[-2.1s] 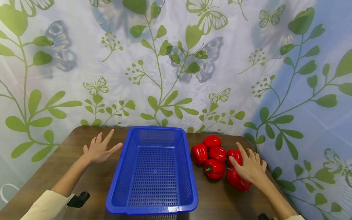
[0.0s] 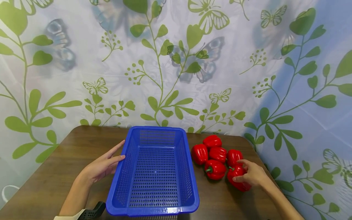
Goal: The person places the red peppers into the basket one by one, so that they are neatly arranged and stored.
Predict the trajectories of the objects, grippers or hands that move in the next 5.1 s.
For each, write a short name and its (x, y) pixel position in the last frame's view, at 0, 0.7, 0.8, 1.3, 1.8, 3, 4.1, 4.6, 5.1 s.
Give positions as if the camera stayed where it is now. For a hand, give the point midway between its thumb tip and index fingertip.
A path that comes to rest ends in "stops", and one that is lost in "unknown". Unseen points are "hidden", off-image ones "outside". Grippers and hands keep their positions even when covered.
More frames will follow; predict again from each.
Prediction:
red bell pepper: (238, 178) (233, 162) (233, 159) (222, 145) (202, 135) (162, 128) (146, 135) (146, 140) (147, 142)
right hand: (239, 170) (235, 158) (235, 157) (224, 143) (205, 132) (165, 126) (148, 132) (149, 138) (149, 141)

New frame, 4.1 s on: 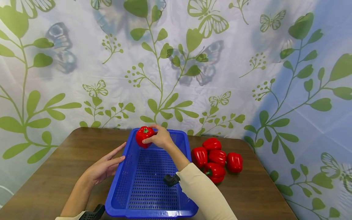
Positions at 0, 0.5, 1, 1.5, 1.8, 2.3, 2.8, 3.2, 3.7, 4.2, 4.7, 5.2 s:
red bell pepper: (145, 137) (146, 142) (146, 144) (146, 146) stops
right hand: (148, 134) (148, 140) (148, 143) (149, 144) (150, 144) (150, 145) (150, 144) (150, 145) (152, 138) (165, 134) (179, 136) (195, 144)

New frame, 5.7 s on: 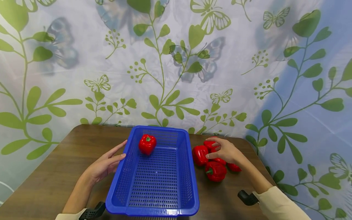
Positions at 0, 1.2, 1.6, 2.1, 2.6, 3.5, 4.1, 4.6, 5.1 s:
red bell pepper: (215, 172) (215, 172) (214, 172) (214, 173) (215, 175) (218, 167) (212, 153) (204, 142) (195, 133)
right hand: (208, 149) (215, 171) (215, 172) (215, 172) (216, 174) (217, 164) (210, 151) (205, 139) (196, 129)

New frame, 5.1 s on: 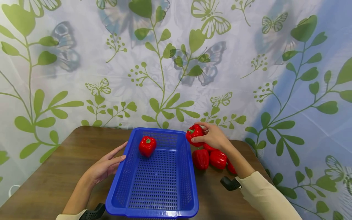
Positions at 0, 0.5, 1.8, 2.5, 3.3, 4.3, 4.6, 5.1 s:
red bell pepper: (196, 135) (185, 129) (166, 139) (166, 146) (165, 148) stops
right hand: (196, 131) (186, 125) (169, 136) (170, 144) (168, 147) (169, 148) (171, 146) (176, 138)

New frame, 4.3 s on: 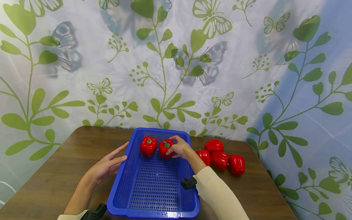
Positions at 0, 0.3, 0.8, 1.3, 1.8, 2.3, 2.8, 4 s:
right hand: (170, 148) (171, 146) (177, 138) (191, 133) (209, 136) (228, 142) (240, 147) (240, 157)

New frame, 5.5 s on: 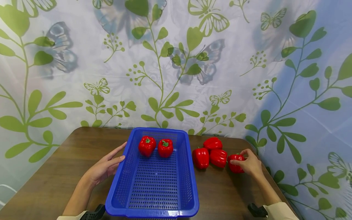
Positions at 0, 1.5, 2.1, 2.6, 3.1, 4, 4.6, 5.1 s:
red bell pepper: (237, 163) (234, 149) (219, 145) (201, 141) (186, 141) (159, 146) (150, 152) (145, 159)
right hand: (240, 158) (236, 143) (220, 139) (203, 136) (188, 136) (162, 143) (153, 150) (147, 157)

